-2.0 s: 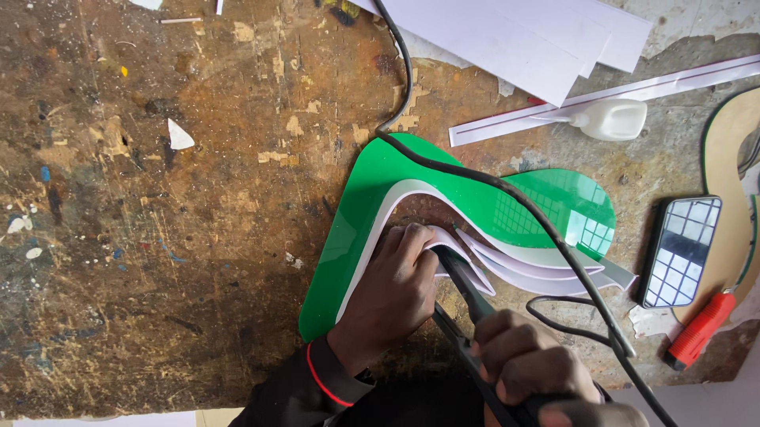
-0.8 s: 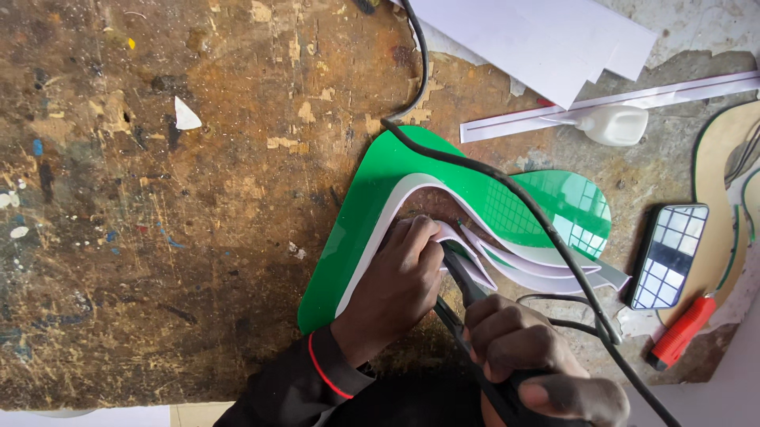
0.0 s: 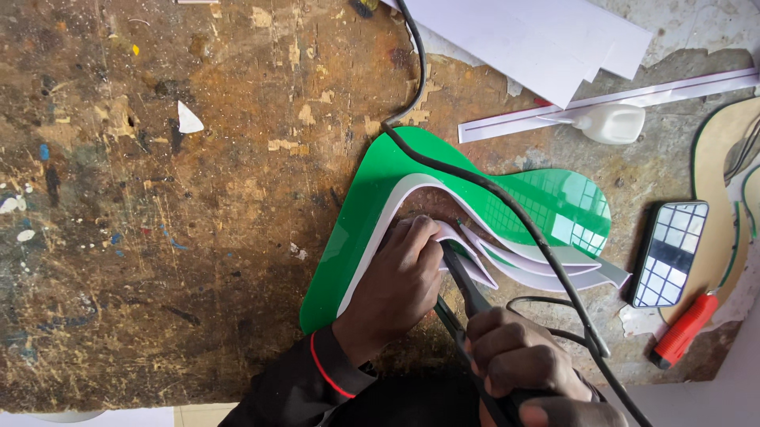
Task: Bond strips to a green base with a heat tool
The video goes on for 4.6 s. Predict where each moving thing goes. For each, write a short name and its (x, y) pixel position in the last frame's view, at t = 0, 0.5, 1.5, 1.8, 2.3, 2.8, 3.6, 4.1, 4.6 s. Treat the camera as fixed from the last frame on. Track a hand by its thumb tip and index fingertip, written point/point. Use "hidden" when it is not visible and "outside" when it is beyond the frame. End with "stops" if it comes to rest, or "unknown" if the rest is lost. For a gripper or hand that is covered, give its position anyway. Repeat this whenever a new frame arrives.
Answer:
black corded heat tongs: (484, 348) (485, 344) (510, 339) (508, 341) (513, 328) (507, 328) (521, 331) (650, 353) (663, 222)
left hand: (432, 263)/(435, 266) (434, 258)/(435, 268) (432, 255)/(435, 266) (429, 256)/(436, 263) (431, 257)/(437, 262) (429, 259)/(440, 258) (433, 257)/(439, 260) (435, 258)/(449, 261) (422, 264)/(446, 251)
right hand: (527, 408)/(498, 397) (538, 410)/(527, 403) (593, 417)/(573, 405) (582, 414)/(563, 404) (575, 364)/(548, 376) (536, 372)/(542, 381) (532, 381)/(545, 390) outside outside/(650, 100)

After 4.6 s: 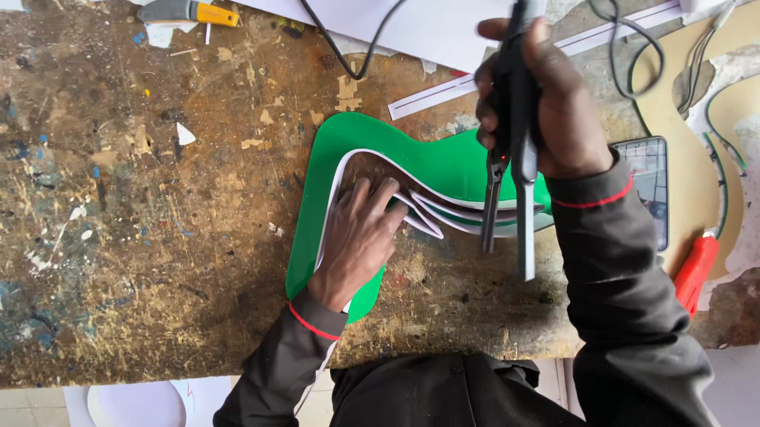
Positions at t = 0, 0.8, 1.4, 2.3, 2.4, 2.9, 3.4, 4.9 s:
black corded heat tongs: (513, 125) (494, 112) (482, 123) stops
left hand: (379, 226)/(396, 210) (381, 223)/(386, 220) (389, 219)/(393, 208) (390, 227)/(401, 200) (391, 223)/(402, 205) (394, 220)/(400, 212) (394, 218)/(401, 212) (390, 227)/(406, 209)
right hand: (538, 25)/(482, 32) (421, 130)/(419, 72) (417, 226)/(423, 229) (420, 218)/(424, 228) (420, 219)/(424, 228) (417, 221)/(418, 227) (425, 226)/(418, 227) (433, 231)/(422, 239)

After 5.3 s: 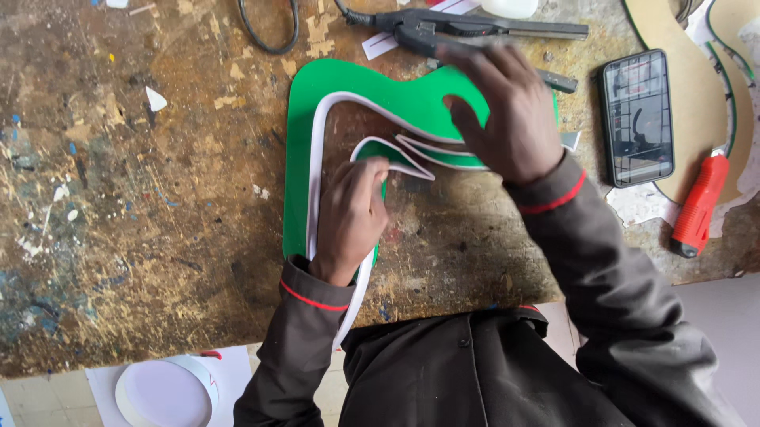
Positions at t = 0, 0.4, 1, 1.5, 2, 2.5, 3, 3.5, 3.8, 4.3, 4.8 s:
black corded heat tongs: (457, 36) (457, 35) (517, 133) (427, 160) (392, 175) (394, 184) (394, 170) (363, 137) (368, 136) (392, 195) (389, 190)
left hand: (377, 176)/(386, 170) (369, 173)/(387, 161) (374, 159)/(380, 159) (379, 161)/(377, 159) (383, 174)/(380, 125) (386, 175)/(384, 136) (377, 180)/(382, 137) (362, 178)/(376, 131) (380, 168)/(375, 162) (374, 170)/(371, 169) (375, 175)/(370, 170)
right hand: (447, 105)/(436, 56) (468, 75)/(446, 2) (617, 149)/(607, 92) (484, 200)/(501, 211) (419, 216)/(416, 232) (407, 227)/(418, 234) (412, 197)/(417, 210) (409, 176)/(403, 164) (419, 169)/(412, 160) (410, 233)/(417, 241) (416, 234)/(420, 231)

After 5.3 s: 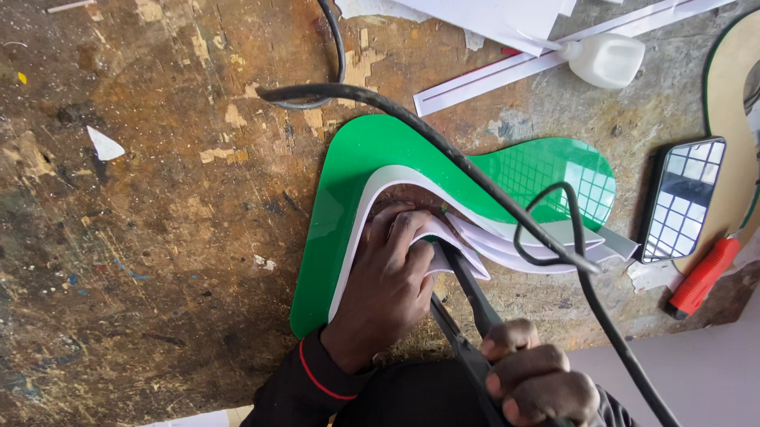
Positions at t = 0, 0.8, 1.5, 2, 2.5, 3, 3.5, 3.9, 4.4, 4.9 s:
black corded heat tongs: (484, 350) (502, 355) (537, 372) (541, 387) (576, 398) outside outside outside (606, 357) (690, 332)
left hand: (427, 267)/(421, 265) (430, 266)/(420, 267) (421, 269)/(418, 267) (422, 266)/(418, 267) (427, 265)/(422, 265) (426, 262)/(419, 269) (434, 260)/(425, 266) (442, 262)/(430, 265) (430, 257)/(414, 256) (438, 260)/(421, 261)
right hand: (514, 406)/(517, 421) outside outside outside outside outside outside outside (566, 357)/(590, 337) (644, 307)/(678, 296)

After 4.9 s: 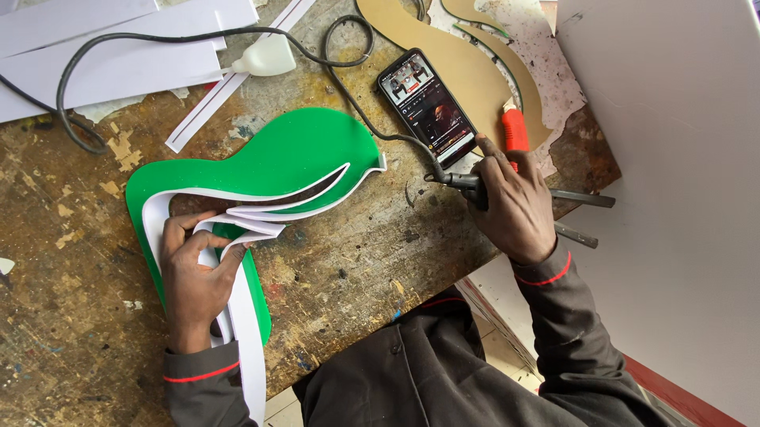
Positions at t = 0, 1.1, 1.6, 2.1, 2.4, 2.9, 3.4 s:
black corded heat tongs: (517, 202) (347, 265) (310, 239) (203, 256) (193, 256) (204, 267) (216, 275)
curved white plastic strip: (235, 221) (228, 218) (223, 219) (216, 215) stops
left hand: (245, 241)/(228, 247) (232, 245)/(223, 250) (228, 247)/(218, 250) (214, 247)/(208, 246) (216, 245)/(204, 251) (219, 243)/(209, 245) (222, 246)/(210, 243)
right hand: (474, 202)/(480, 177) (307, 293)/(307, 249) (274, 275)/(276, 229) (213, 264)/(244, 283) (186, 280)/(210, 287) (198, 292)/(217, 301) (214, 301)/(228, 308)

